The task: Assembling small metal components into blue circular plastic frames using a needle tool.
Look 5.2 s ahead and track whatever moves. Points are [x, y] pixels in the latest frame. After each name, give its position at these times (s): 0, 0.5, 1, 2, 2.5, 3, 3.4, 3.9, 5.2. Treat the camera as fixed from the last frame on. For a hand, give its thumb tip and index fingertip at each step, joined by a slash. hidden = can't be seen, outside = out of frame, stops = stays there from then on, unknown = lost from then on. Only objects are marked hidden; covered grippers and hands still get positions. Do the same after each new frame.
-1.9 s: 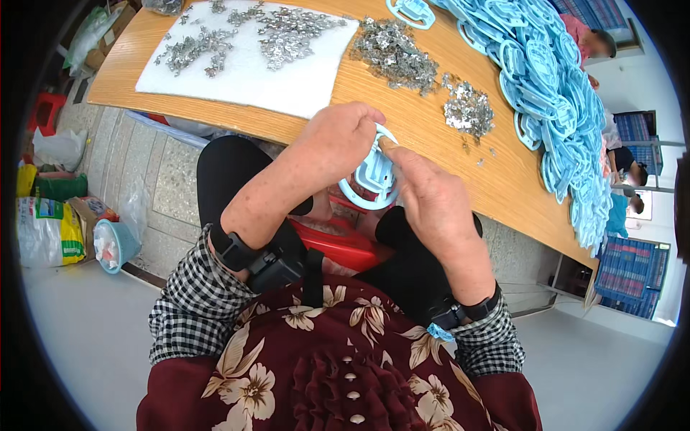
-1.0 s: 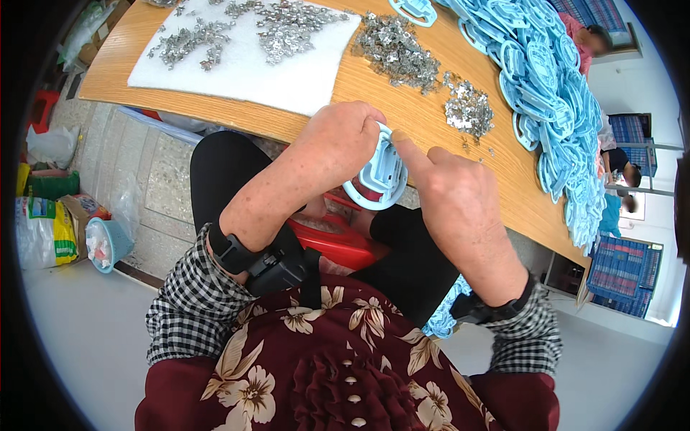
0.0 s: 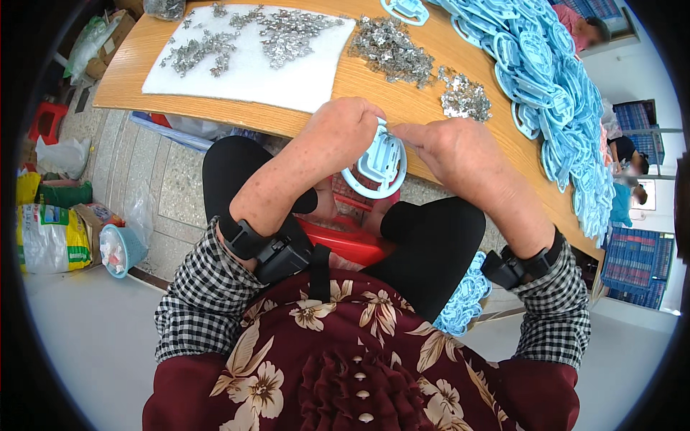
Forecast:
blue circular plastic frame: [376, 159] [377, 160] [375, 160] [382, 178] [385, 183] [383, 189] [378, 191] [396, 169] [373, 172]
needle tool: hidden hidden hidden [453, 158] [434, 166] [438, 169] [428, 174] hidden [428, 96]
left hand: [368, 115]/[372, 119] [369, 115]/[372, 119] [372, 115]/[376, 117] [394, 173]/[409, 171] [406, 197]/[417, 179] [406, 195]/[420, 190] [393, 178]/[413, 168] [411, 159]/[420, 147] [382, 128]/[392, 133]
right hand: [415, 146]/[399, 132] [422, 149]/[400, 127] [418, 162]/[416, 147] [438, 174]/[436, 160] [413, 181]/[415, 185] [418, 183]/[414, 185] [408, 190]/[405, 190] [389, 238]/[423, 196] [420, 104]/[420, 91]

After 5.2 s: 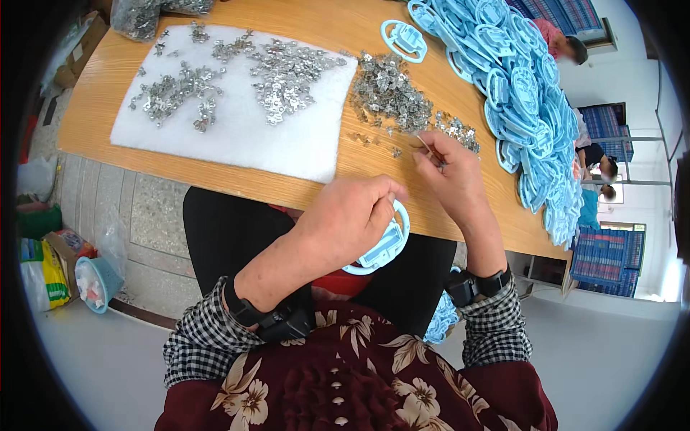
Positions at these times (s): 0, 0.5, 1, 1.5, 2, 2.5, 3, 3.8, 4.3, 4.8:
blue circular plastic frame: [379, 237] [381, 240] [377, 228] [373, 230] [370, 230] [369, 226] [365, 225] [365, 223] [366, 224] [370, 219]
needle tool: [427, 148] hidden hidden hidden [464, 182] [471, 186] [457, 181] hidden hidden hidden
small metal component: hidden hidden hidden hidden hidden hidden hidden hidden [438, 173] [403, 206]
left hand: [390, 194]/[395, 194] [389, 196]/[393, 196] [380, 181]/[390, 183] [382, 191]/[384, 193] [380, 189]/[385, 192] [377, 188]/[380, 189] [373, 184]/[375, 184] [373, 182]/[375, 183] [374, 182]/[377, 183] [374, 174]/[379, 174]
right hand: [419, 156]/[420, 141] [402, 135]/[406, 126] [409, 170]/[414, 165] [458, 158]/[461, 150] [457, 186]/[461, 188] [457, 187]/[458, 189] [447, 183]/[449, 181] [437, 178]/[445, 171] [445, 176]/[447, 178] [413, 218]/[417, 215]

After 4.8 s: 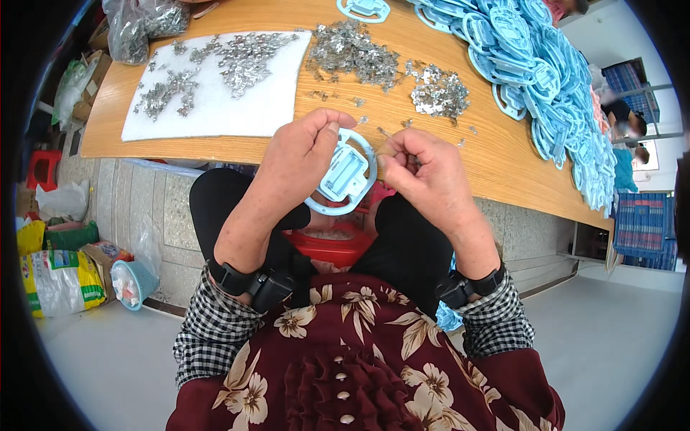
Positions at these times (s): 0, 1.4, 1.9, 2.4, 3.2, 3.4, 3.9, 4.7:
blue circular plastic frame: [342, 172] [345, 168] [357, 195] [320, 172] [335, 173] [340, 171] [333, 177] [476, 264]
needle tool: hidden [361, 145] [386, 151] [364, 160] hidden hidden hidden [512, 246]
left hand: [334, 125]/[346, 127] [336, 125]/[342, 122] [346, 170]/[353, 145] [323, 155]/[353, 148] [345, 160]/[363, 138] [346, 157]/[362, 137] [341, 161]/[372, 141] [466, 248]/[468, 223]
right hand: [384, 164]/[391, 162] [382, 163]/[373, 148] [389, 164]/[375, 179] [376, 174]/[366, 154] [376, 183]/[361, 155] [373, 180]/[368, 157] [375, 206]/[361, 189] [503, 253]/[492, 243]

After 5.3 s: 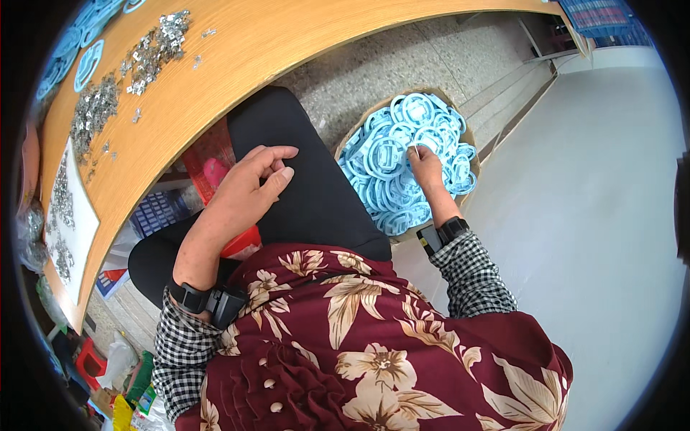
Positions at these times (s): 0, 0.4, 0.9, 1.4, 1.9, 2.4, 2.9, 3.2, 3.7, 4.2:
blue circular plastic frame: hidden hidden outside outside outside outside outside outside outside [250, 45]
blue circular plastic frame: hidden hidden hidden outside [104, 68] [131, 32] [135, 15] [135, 25] stops
blue circular plastic frame: hidden hidden hidden outside [105, 46] stops
left hand: [288, 173]/[296, 157] [298, 180]/[307, 160] [223, 209]/[231, 189] [228, 212]/[236, 194] [156, 142]/[157, 115] [117, 48]/[121, 38] [148, 2]/outside outside outside [186, 38]/[219, 29]
right hand: [406, 151]/[408, 153] [385, 29]/[368, 35] outside outside outside outside outside outside outside [297, 26]/[291, 38]

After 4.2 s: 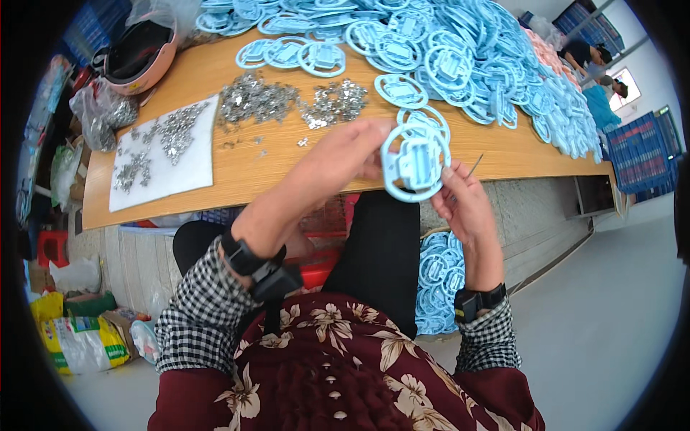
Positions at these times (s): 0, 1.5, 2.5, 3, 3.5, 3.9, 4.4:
needle tool: [474, 167] [333, 130] [326, 164] [331, 172] [319, 144] [303, 151] hidden
blue circular plastic frame: [415, 163] [288, 217] [265, 197] [276, 208] [284, 187] [288, 192] [290, 189]
small metal component: hidden [294, 171] [300, 197] [296, 199] [299, 164] [296, 168] hidden
left hand: [387, 132]/[400, 135] [278, 180]/[287, 176] [241, 178]/[254, 163] [277, 209]/[281, 180] [281, 174]/[276, 156] [283, 170]/[278, 162] [284, 168]/[275, 164]
right hand: [446, 167]/[436, 171] [300, 165]/[300, 159] [307, 195]/[304, 189] [308, 204]/[305, 199] [305, 169]/[311, 160] [306, 171]/[311, 163] [309, 171]/[297, 157]

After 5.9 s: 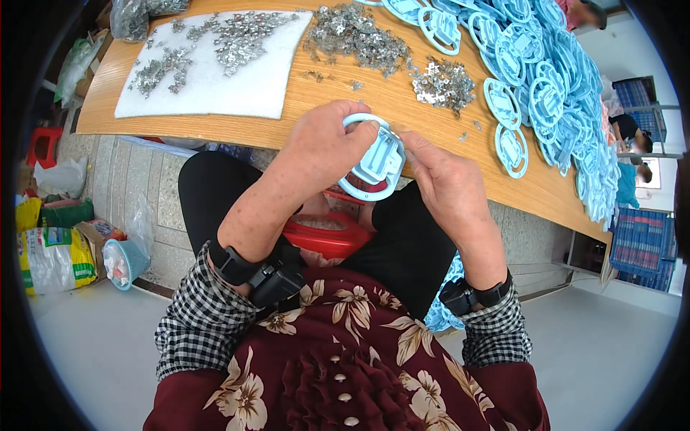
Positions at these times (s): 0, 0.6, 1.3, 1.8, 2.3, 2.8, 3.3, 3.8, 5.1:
needle tool: hidden hidden [416, 132] [428, 152] [385, 135] [396, 146] [408, 136] [418, 127] [408, 132]
blue circular plastic frame: [372, 157] [371, 158] [379, 170] [378, 149] [372, 146] [372, 149] [373, 149] [374, 152] [367, 158]
left hand: [369, 127]/[358, 118] [372, 127]/[363, 120] [372, 137]/[374, 123] [366, 137]/[365, 111] [368, 138]/[361, 113] [368, 138]/[363, 114] [368, 138]/[363, 114] [367, 138]/[362, 113] [374, 131]/[364, 120]
right hand: [415, 160]/[402, 138] [421, 158]/[398, 130] [420, 150]/[410, 167] [433, 158]/[432, 144] [402, 161]/[401, 145] [400, 157]/[403, 145] [397, 160]/[399, 148] [411, 140]/[417, 133] [392, 151]/[398, 148]

